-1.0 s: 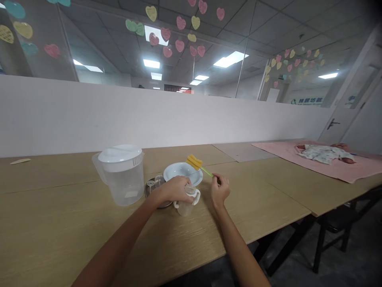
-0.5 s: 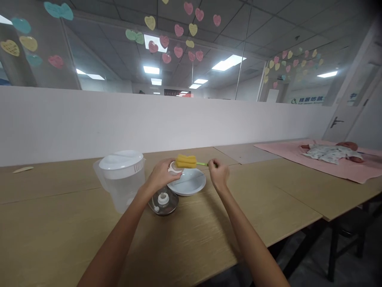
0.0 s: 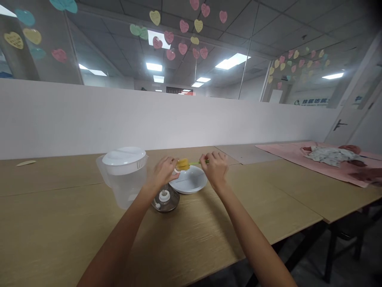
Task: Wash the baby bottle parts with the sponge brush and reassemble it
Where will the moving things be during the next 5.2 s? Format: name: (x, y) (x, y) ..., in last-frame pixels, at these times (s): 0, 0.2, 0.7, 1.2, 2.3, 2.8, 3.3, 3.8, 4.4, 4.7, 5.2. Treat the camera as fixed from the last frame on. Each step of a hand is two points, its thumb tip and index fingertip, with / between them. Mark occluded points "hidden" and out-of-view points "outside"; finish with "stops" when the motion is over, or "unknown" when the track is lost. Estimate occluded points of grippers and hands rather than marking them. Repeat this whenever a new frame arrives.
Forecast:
clear baby bottle with white handles: (174, 171) (178, 172) (179, 172) (177, 167) (196, 209) stops
yellow sponge brush with green handle: (189, 164) (187, 167) (188, 167) (216, 162) (209, 173) (208, 193) stops
thin wire straw brush: (191, 179) (191, 179) (191, 179) (191, 179) (191, 179) (191, 179) (184, 180) (200, 167) (199, 168) (203, 164) (202, 164)
clear silicone nipple with straw: (157, 204) (157, 204) (157, 204) (157, 204) (157, 204) (157, 204) (169, 185) (181, 166) (185, 174) (189, 172) (189, 171)
left hand: (179, 173)/(180, 162) (180, 176)/(182, 167) (181, 176)/(185, 166) (180, 172)/(180, 160) (189, 195)/(190, 184) (167, 192)/(163, 193) unknown
right hand: (203, 156)/(205, 162) (195, 159)/(197, 165) (199, 160)/(200, 166) (231, 169)/(226, 171) (216, 179)/(216, 184) (208, 184)/(212, 191) (184, 178)/(187, 179) (200, 165)/(200, 162) (204, 164)/(204, 161) (196, 168)/(195, 167) (198, 165)/(194, 169)

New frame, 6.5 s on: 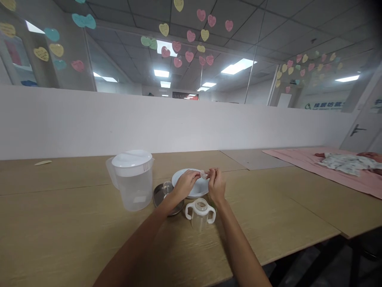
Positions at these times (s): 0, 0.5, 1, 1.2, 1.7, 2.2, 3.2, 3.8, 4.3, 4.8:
clear baby bottle with white handles: (200, 214) (200, 214) (200, 214) (200, 214) (200, 214) (200, 214) (200, 214) (195, 209) (193, 206) (193, 206)
thin wire straw brush: (208, 173) (225, 174) (218, 181) (207, 182) (203, 182) (203, 181) (202, 180) (200, 179) (198, 182) (197, 183)
clear silicone nipple with straw: (202, 174) (207, 175) (193, 174) (187, 182) (190, 171) (207, 178) (204, 203) (199, 199) (196, 196) (196, 196)
white bottle collar ring: (170, 199) (170, 199) (170, 199) (170, 199) (170, 199) (170, 199) (170, 199) (170, 199) (170, 199) (170, 185)
left hand: (200, 177)/(203, 177) (201, 178)/(204, 176) (190, 177)/(194, 177) (186, 183)/(190, 184) (190, 173)/(194, 174) (206, 182)/(210, 181) (201, 197)/(206, 197) (204, 211)/(208, 198) (171, 187)/(170, 189) (169, 183)/(168, 184)
right hand: (212, 170)/(208, 172) (237, 169)/(230, 171) (233, 174)/(230, 175) (223, 174)/(221, 175) (216, 178)/(214, 179) (215, 179)/(213, 179) (214, 179)/(212, 180) (213, 180)/(211, 181) (213, 181)/(211, 180) (214, 175)/(212, 175)

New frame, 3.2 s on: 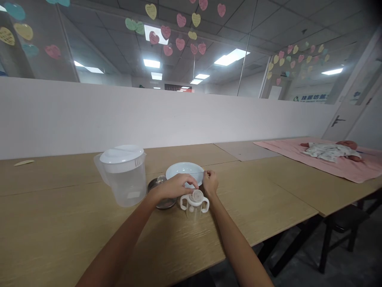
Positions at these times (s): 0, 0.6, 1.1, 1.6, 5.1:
clear baby bottle with white handles: (194, 206) (189, 201) (187, 198) stops
thin wire straw brush: (196, 173) (194, 172) (191, 175) (191, 177) (188, 177)
clear silicone nipple with straw: (197, 195) (193, 191) (189, 189) stops
white bottle collar ring: (164, 194) (164, 194) (164, 194) (163, 179) (205, 179)
left hand: (194, 190)/(199, 189) (197, 202)/(200, 190) (165, 182)/(163, 184) (162, 177)/(161, 179) unknown

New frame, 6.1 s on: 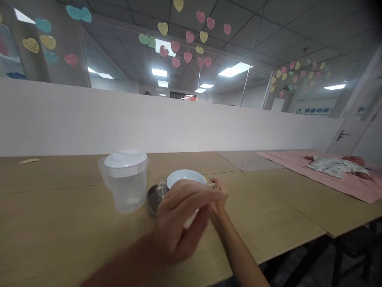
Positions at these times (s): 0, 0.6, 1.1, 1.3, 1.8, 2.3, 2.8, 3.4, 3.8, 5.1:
white bottle collar ring: (213, 186) (207, 185) (192, 196) (189, 196) stops
right hand: (218, 182)/(210, 183) (201, 184)/(205, 180) (192, 194)/(192, 189) (190, 193)/(189, 190) (188, 197)/(188, 185) (194, 195)/(189, 190) (194, 192)/(187, 191) (191, 194)/(185, 191) (194, 193)/(188, 189) (192, 186)/(192, 184)

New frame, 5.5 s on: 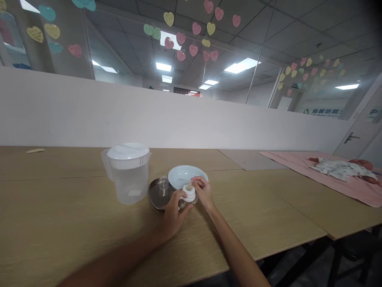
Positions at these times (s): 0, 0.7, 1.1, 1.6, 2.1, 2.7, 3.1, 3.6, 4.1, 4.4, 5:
clear plastic bottle cap: (163, 185) (163, 185) (163, 185) (163, 185) (163, 185) (163, 185) (163, 185) (164, 185) (165, 185) (164, 176) (186, 187)
left hand: (190, 205)/(187, 198) (190, 204)/(185, 187) (192, 205)/(182, 188) (189, 201)/(181, 187) (189, 201)/(182, 187) (189, 201)/(182, 187) (189, 202)/(182, 187) (176, 187)/(167, 174) (166, 189)/(167, 176) (170, 177)/(162, 171) (191, 191)/(192, 183)
right hand: (193, 181)/(193, 181) (194, 197)/(192, 198) (200, 193)/(197, 190) (195, 193)/(191, 185) (192, 194)/(189, 189) (190, 193)/(191, 186) (192, 193)/(189, 190) (189, 194)/(188, 188) (188, 194)/(188, 188) (187, 195)/(190, 182) (186, 197)/(196, 177)

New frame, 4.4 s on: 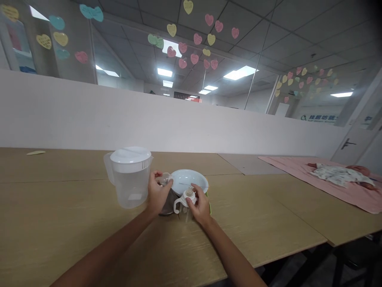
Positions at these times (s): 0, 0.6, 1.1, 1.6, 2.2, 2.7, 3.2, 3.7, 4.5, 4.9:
clear plastic bottle cap: (165, 179) (187, 191) (186, 193) (186, 194) (188, 192) (192, 192) (202, 194) (204, 191) hidden hidden
left hand: (172, 180)/(163, 174) (192, 195)/(193, 187) (189, 198)/(190, 188) (189, 197)/(190, 189) (186, 206)/(186, 188) (192, 214)/(186, 188) (194, 216)/(190, 192) (193, 215)/(190, 191) (194, 215)/(190, 191) (194, 215)/(187, 188)
right hand: (188, 198)/(191, 186) (187, 200)/(197, 180) (187, 201)/(192, 183) (187, 201)/(193, 184) (188, 201)/(192, 184) (191, 197)/(195, 184) (200, 199)/(210, 189) (202, 193)/(199, 182) (193, 198)/(193, 193) (194, 198)/(190, 196)

